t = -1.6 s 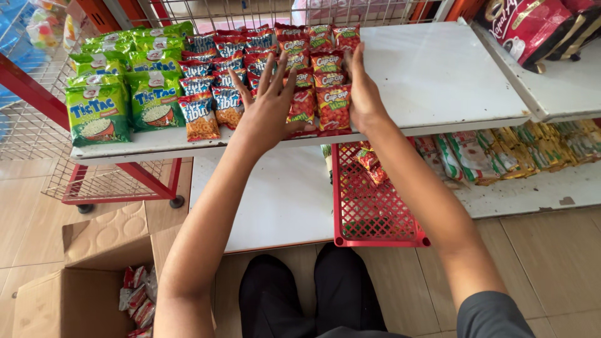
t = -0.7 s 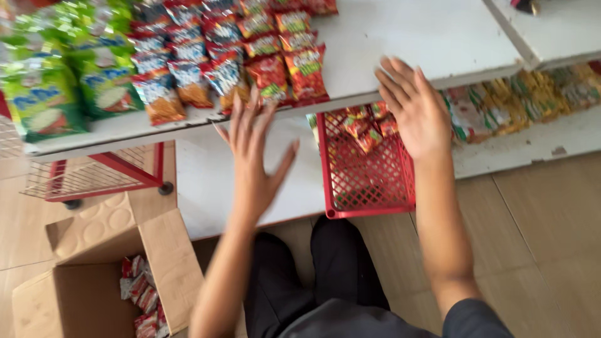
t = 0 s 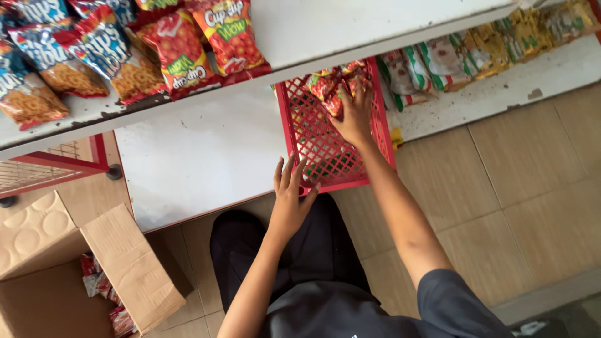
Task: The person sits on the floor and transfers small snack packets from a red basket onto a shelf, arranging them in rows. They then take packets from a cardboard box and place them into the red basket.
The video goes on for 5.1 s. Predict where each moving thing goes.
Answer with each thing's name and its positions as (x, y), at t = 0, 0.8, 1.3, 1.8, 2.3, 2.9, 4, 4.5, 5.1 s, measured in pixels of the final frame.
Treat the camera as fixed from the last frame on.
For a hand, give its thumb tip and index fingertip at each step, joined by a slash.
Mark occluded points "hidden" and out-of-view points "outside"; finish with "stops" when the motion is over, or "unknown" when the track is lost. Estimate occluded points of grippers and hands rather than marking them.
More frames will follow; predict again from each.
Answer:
red plastic basket: (333, 127) (327, 135) (332, 130) (337, 98) (337, 120) stops
red Cup-cup snack packet: hidden (349, 83) (349, 83) (349, 83) (357, 102) (351, 117) (249, 203) (238, 211) (237, 208)
red Cup-cup snack packet: hidden (336, 127) (336, 127) (336, 127) (336, 127) (336, 127) (283, 209) (266, 225) (258, 228)
left hand: (317, 189)/(303, 159) (287, 198)/(274, 170) (286, 207)/(275, 179) (299, 157)/(289, 133) (296, 157)/(285, 140) (311, 172)/(306, 157) (252, 207)/(244, 195) (243, 221)/(234, 198) (234, 215)/(237, 210)
right hand: (332, 118)/(342, 86) (369, 149)/(376, 148) (383, 163)/(388, 157) (381, 115)/(390, 102) (353, 114)/(360, 98) (360, 128)/(363, 130) (285, 210)/(289, 188) (261, 235)/(266, 202) (286, 202)/(285, 204)

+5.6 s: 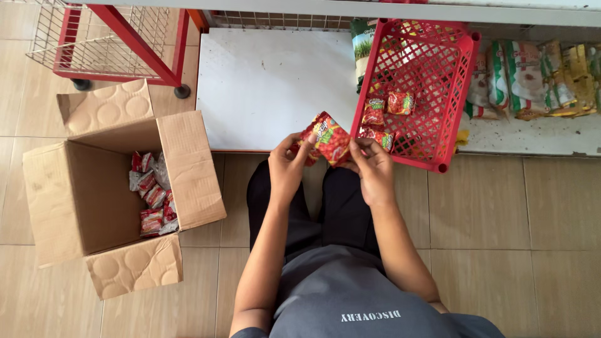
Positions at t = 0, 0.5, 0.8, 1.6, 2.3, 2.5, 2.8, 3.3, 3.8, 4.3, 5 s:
red Cup-cup snack packet: (305, 148) (324, 125) (325, 119) (356, 71) (355, 72) (353, 71) (372, 57) (395, 45) outside outside hidden
red Cup-cup snack packet: (330, 138) (337, 143) (339, 137) outside outside outside outside outside outside outside hidden
left hand: (312, 137)/(311, 134) (319, 129)/(316, 121) (330, 123)/(322, 116) (357, 100)/(358, 72) (352, 92)/(333, 49) (349, 89)/(327, 40) (364, 74)/(343, 20) (370, 79)/(359, 64) (403, 100)/(406, 87) (386, 106)/(388, 91) (366, 119)/(362, 104)
right hand: (355, 145)/(352, 142) (356, 139)/(354, 135) (363, 142)/(362, 130) (495, 12)/(491, 10) outside outside (389, 54)/(381, 16) (404, 62)/(405, 3) outside outside (416, 125)/(421, 118)

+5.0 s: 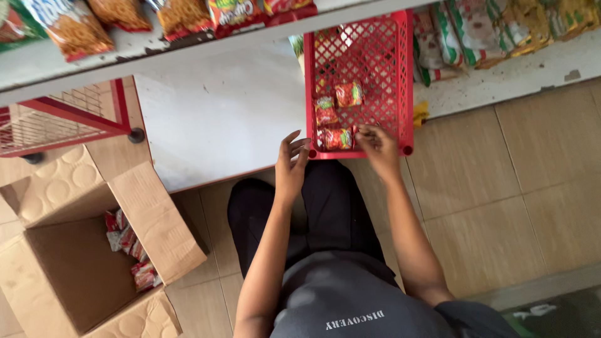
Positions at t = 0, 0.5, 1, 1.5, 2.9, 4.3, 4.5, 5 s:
red Cup-cup snack packet: (348, 94) (348, 94) (348, 94) (348, 94) (348, 94) (317, 202) (320, 249) (386, 87)
red Cup-cup snack packet: (326, 110) (326, 110) (326, 110) (314, 115) (295, 159) (269, 203) (280, 229) (294, 260)
red Cup-cup snack packet: (335, 139) (338, 133) (314, 175) (276, 167) (280, 154) (252, 190) (262, 200) (262, 193)
left hand: (307, 145)/(299, 130) (297, 156)/(293, 143) (321, 179)/(315, 164) (277, 161)/(270, 155) (289, 159)/(280, 150) (276, 184)/(246, 171) (290, 194)/(253, 175) (292, 189)/(255, 165)
right hand: (358, 134)/(362, 124) (348, 130)/(352, 115) (325, 166)/(323, 139) (310, 112)/(329, 104) (300, 177)/(306, 145) (331, 153)/(335, 148) (323, 171)/(323, 163) outside

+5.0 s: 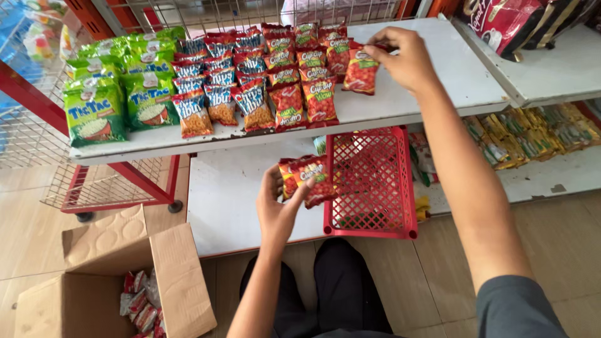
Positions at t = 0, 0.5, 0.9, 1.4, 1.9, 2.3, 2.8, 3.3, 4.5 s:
red Cup-cup snack packet: (362, 69) (334, 63) (334, 63) (334, 63) (334, 63) (334, 63) (334, 63) (334, 63) hidden
red Cup-cup snack packet: (314, 178) (313, 180) (302, 171) (356, 125) (340, 86) (343, 82) (343, 82) (343, 82) hidden
red Cup-cup snack packet: (292, 178) (294, 181) (289, 170) (286, 180) (278, 185) (283, 181) (317, 157) (362, 80) (348, 76)
left hand: (313, 181)/(289, 165) (312, 185)/(291, 167) (307, 174)/(286, 159) (288, 188)/(275, 172) (279, 191)/(268, 177) (285, 186)/(275, 173) (315, 170)/(304, 149) (301, 171)/(293, 150) (305, 179)/(290, 168)
right hand: (366, 49)/(370, 45) (340, 42)/(347, 35) (329, 172)/(327, 142) (367, 125)/(371, 111) (349, 82)/(355, 68) (367, 75)/(387, 55) (331, 173)/(332, 149) (364, 92)/(370, 77) (413, 147)/(427, 138)

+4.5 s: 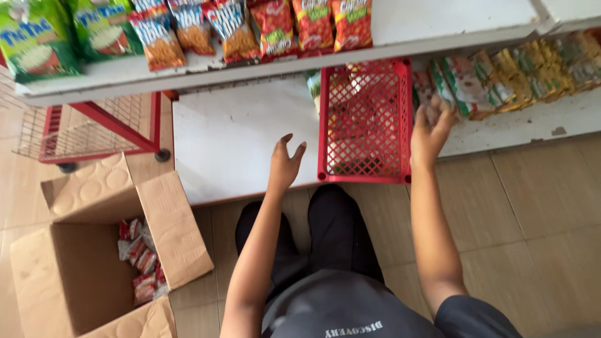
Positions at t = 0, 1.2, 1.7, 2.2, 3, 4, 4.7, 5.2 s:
red plastic basket: (365, 122) (168, 280) outside outside outside outside outside outside
open cardboard box: (108, 258) (108, 258) (108, 258) outside outside outside (88, 324) (88, 324)
left hand: (306, 143)/(289, 132) (189, 328)/(177, 321) outside outside outside outside outside outside
right hand: (422, 106)/(439, 95) (277, 219)/(276, 206) (115, 320)/(91, 310) (139, 313)/(124, 302) outside outside outside outside

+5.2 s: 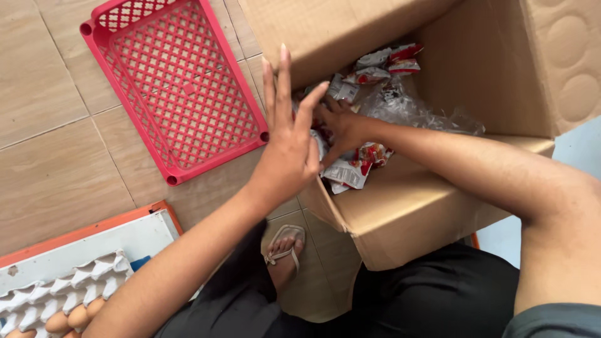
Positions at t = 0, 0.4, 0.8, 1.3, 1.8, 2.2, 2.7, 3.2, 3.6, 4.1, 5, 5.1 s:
bunch of white and red snack packets: (324, 141) (327, 144) (323, 134) (388, 84) (194, 81) (210, 101) stops
bunch of white and red snack packets: hidden hidden hidden hidden hidden hidden hidden (338, 141) (334, 139) (378, 56) (184, 149) (184, 149)
left hand: (302, 135)/(325, 85) (304, 132)/(333, 88) (304, 135)/(332, 90) (312, 128)/(297, 81) (93, 75)/(114, 46) (248, 123)/(226, 81) (343, 181)/(342, 118) (342, 184)/(348, 129) (339, 178)/(342, 133) (270, 140)/(236, 98) (302, 165)/(312, 141) (342, 172)/(358, 140)
right hand: (324, 170)/(307, 105) (339, 170)/(310, 113) (335, 140)/(305, 119) (384, 133)/(363, 64) (188, 137)/(169, 43) (321, 102)/(319, 96) (364, 168)/(325, 123) (339, 170)/(316, 143) (337, 171)/(333, 155) (389, 100)/(371, 69) (345, 137)/(342, 123) (361, 161)/(344, 124)

